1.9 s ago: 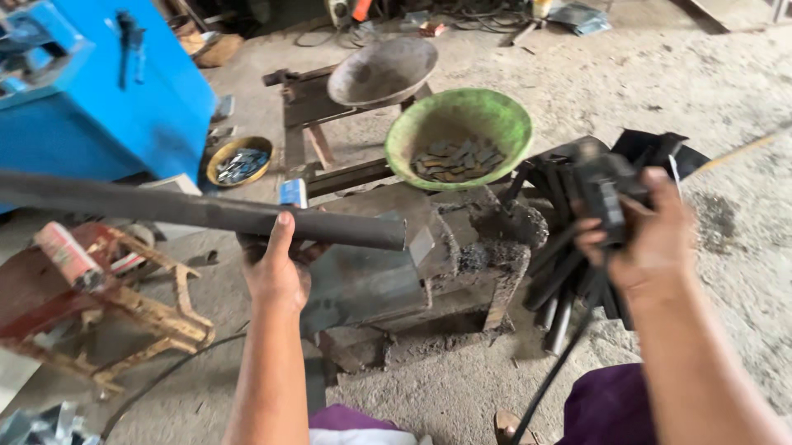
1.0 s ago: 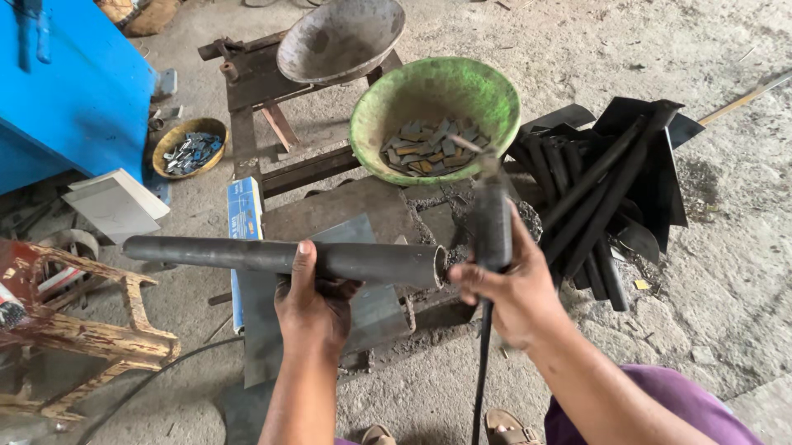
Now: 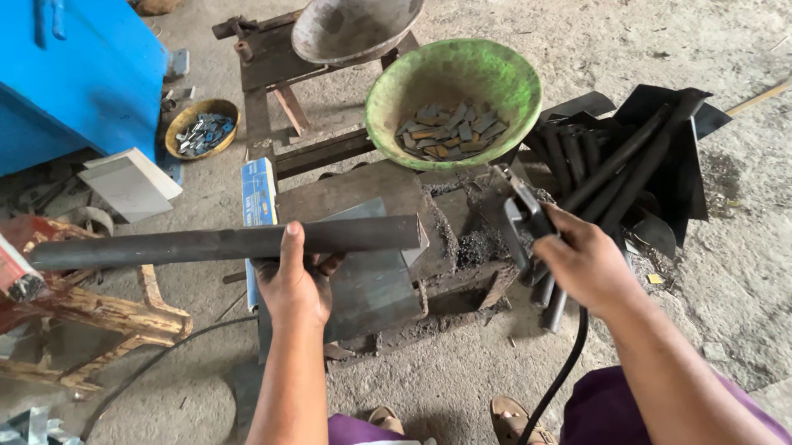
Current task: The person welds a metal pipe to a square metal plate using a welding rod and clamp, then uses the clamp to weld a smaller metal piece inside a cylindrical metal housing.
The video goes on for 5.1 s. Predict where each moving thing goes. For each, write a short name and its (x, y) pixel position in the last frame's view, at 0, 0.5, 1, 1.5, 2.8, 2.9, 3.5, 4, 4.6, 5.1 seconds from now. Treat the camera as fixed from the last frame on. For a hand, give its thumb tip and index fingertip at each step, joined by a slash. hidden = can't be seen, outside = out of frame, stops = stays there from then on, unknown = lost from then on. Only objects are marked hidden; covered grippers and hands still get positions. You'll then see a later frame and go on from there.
dark metal pipe: (225, 244) (205, 227) (213, 240) (217, 232) (225, 238) (224, 238) (219, 240) stops
welding electrode clamp with rod: (530, 216) (525, 225) (514, 228) (501, 242) (498, 243) (498, 242) (490, 244) (483, 243) (467, 255) (463, 256)
left hand: (296, 226)/(279, 225) (298, 218)/(257, 214) (304, 216)/(240, 227) (323, 216)/(231, 236) (334, 221)/(246, 240) (335, 220)/(244, 243) (332, 222)/(243, 244) (331, 221)/(240, 245) (333, 221)/(244, 241) (330, 221)/(248, 238)
right hand: (538, 246)/(535, 219) (515, 246)/(523, 216) (500, 267)/(518, 207) (486, 290)/(509, 216) (483, 288)/(506, 224) (482, 288)/(506, 225) (478, 291)/(497, 225) (470, 291)/(490, 224) (457, 313)/(473, 232) (455, 314)/(469, 233)

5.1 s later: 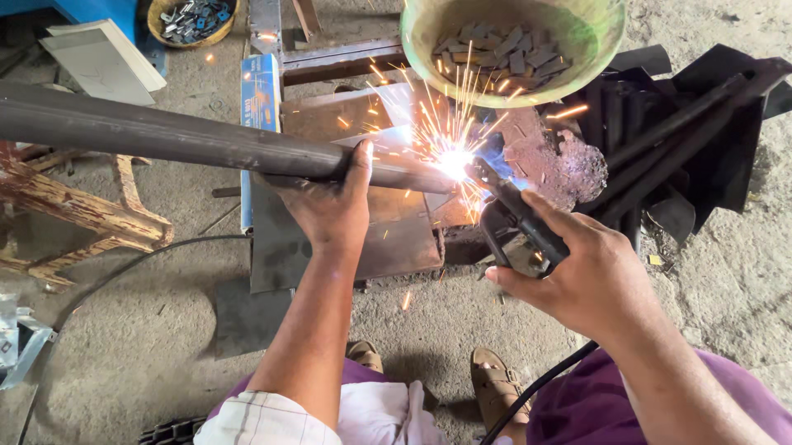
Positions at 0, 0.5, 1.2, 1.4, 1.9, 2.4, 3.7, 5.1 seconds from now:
dark metal pipe: (223, 146) (213, 140) (219, 144) (220, 145) (221, 146) (220, 148) (202, 138) (196, 143)
welding electrode clamp with rod: (517, 216) (522, 225) (515, 223) (516, 224) (514, 225) (566, 172) (478, 254) (587, 179)
left hand: (362, 149)/(260, 154) (360, 144)/(250, 144) (359, 148)/(263, 146) (356, 148)/(261, 149) (357, 146)/(253, 152) (357, 149)/(256, 149) (349, 155)/(253, 152) (289, 118)/(256, 134)
right hand: (496, 279)/(528, 191) (495, 279)/(527, 190) (491, 277)/(517, 190) (487, 280)/(516, 189) (499, 283)/(519, 192) (562, 210)/(569, 169) (492, 281)/(496, 262) (611, 201)/(596, 173)

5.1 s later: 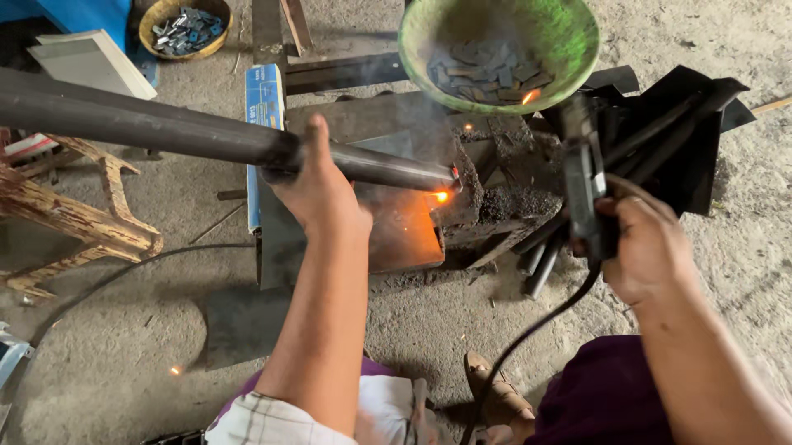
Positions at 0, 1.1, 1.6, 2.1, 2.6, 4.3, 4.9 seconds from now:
dark metal pipe: (223, 140) (193, 116) (162, 105) (146, 91) (151, 101) (170, 164) (427, 128)
square metal plate: (374, 220) (415, 89) (395, 76) (387, 68) (388, 68) (459, 96) (658, 348)
welding electrode clamp with rod: (585, 179) (475, 220) (458, 230) (453, 230) (457, 231) outside hidden
left hand: (317, 117)/(276, 134) (371, 150)/(345, 134) (346, 144)/(312, 124) (343, 143)/(313, 124) (342, 146)/(309, 126) (321, 149)/(282, 140) (527, 285)/(506, 260)
right hand: (608, 198)/(592, 174) (457, 265)/(489, 214) (441, 265)/(473, 206) (441, 271)/(467, 209) (444, 271)/(471, 211) outside unknown

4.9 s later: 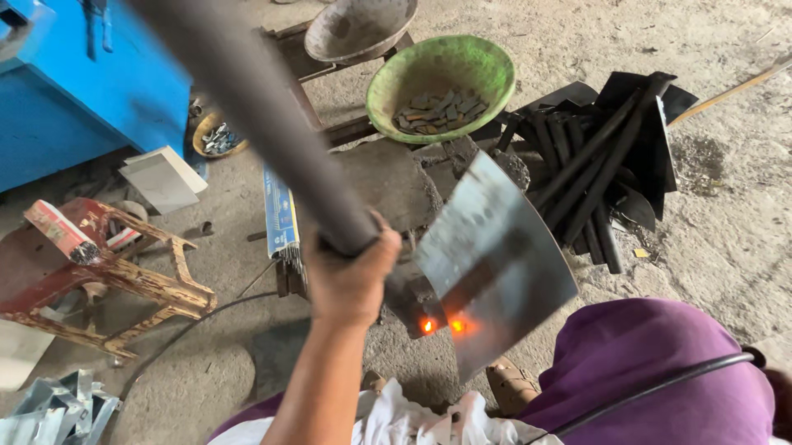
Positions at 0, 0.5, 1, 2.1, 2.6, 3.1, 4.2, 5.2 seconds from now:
dark metal pipe: (291, 148) (478, 286) (459, 342) (442, 324) (437, 322) (444, 325) (437, 288) (437, 292)
square metal plate: (493, 262) (464, 322) (433, 293) (430, 297) (429, 296) (428, 288) stops
left hand: (389, 233)/(370, 219) (461, 300)/(465, 283) (451, 324)/(460, 325) (471, 396)/(471, 376) (474, 403)/(461, 390) (480, 400)/(460, 400) (463, 307)/(463, 323) (468, 324)/(448, 322)

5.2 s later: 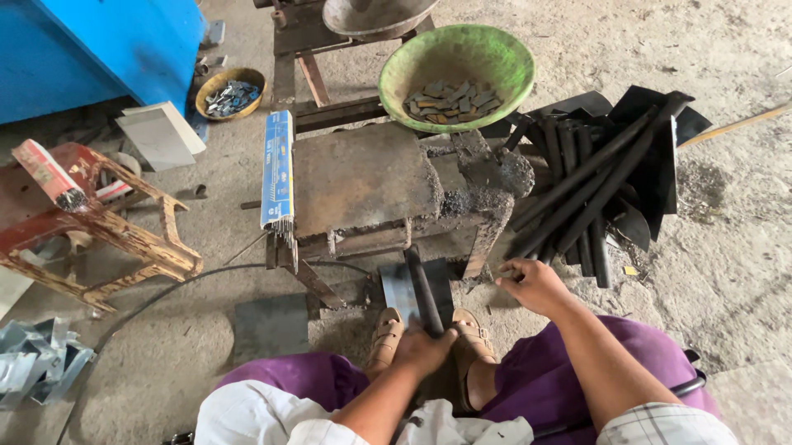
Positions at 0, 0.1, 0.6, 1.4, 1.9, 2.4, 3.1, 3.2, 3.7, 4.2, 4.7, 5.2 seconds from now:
dark metal pipe: (426, 299) (425, 297) (433, 302) (434, 304) (430, 314) (434, 315) (425, 314) (428, 312) (430, 302) (433, 305) (416, 305) (420, 304)
small flat metal piece: hidden hidden hidden (501, 261) (491, 245) (488, 247) (484, 235) (486, 236) (514, 259) (518, 255) (507, 255) (486, 253)
left hand: (452, 335)/(432, 329) (459, 351)/(427, 312) (451, 395)/(477, 357) (428, 318)/(424, 352) (450, 344)/(446, 349) (456, 340)/(451, 345) (444, 350)/(444, 362) (449, 345)/(447, 356) (452, 337)/(451, 344) (443, 312)/(427, 328) (437, 330)/(433, 332) (444, 334)/(440, 332)
right hand: (499, 283)/(502, 273) (500, 283)/(503, 272) (500, 285)/(502, 273) (496, 280)/(499, 264) (485, 251)/(490, 240) (481, 256)/(485, 243) (484, 244)/(486, 237) (484, 245)/(486, 238) (509, 267)/(512, 256) (516, 264)/(518, 253) (502, 263)/(505, 251) (481, 262)/(484, 249)

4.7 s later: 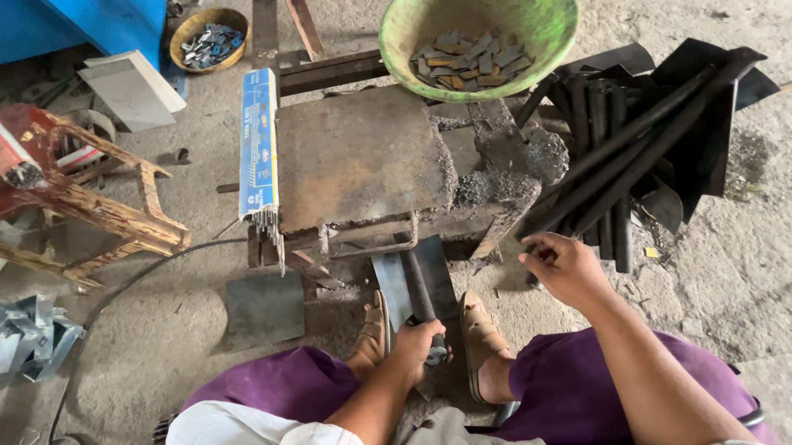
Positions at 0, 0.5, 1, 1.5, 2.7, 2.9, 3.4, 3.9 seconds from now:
small flat metal piece: (528, 250) (505, 248) (459, 243) (490, 235) (514, 249) stops
left hand: (442, 326)/(438, 326) (449, 329)/(445, 326) (441, 335)/(439, 326) (439, 323)/(436, 322) (443, 322)/(440, 322) (443, 324)/(441, 325) (397, 284)/(379, 308) (394, 293)/(360, 309)
right hand: (522, 260)/(527, 244) (498, 259)/(502, 242) (455, 254)/(454, 237) (490, 246)/(490, 232) (510, 260)/(513, 244) stops

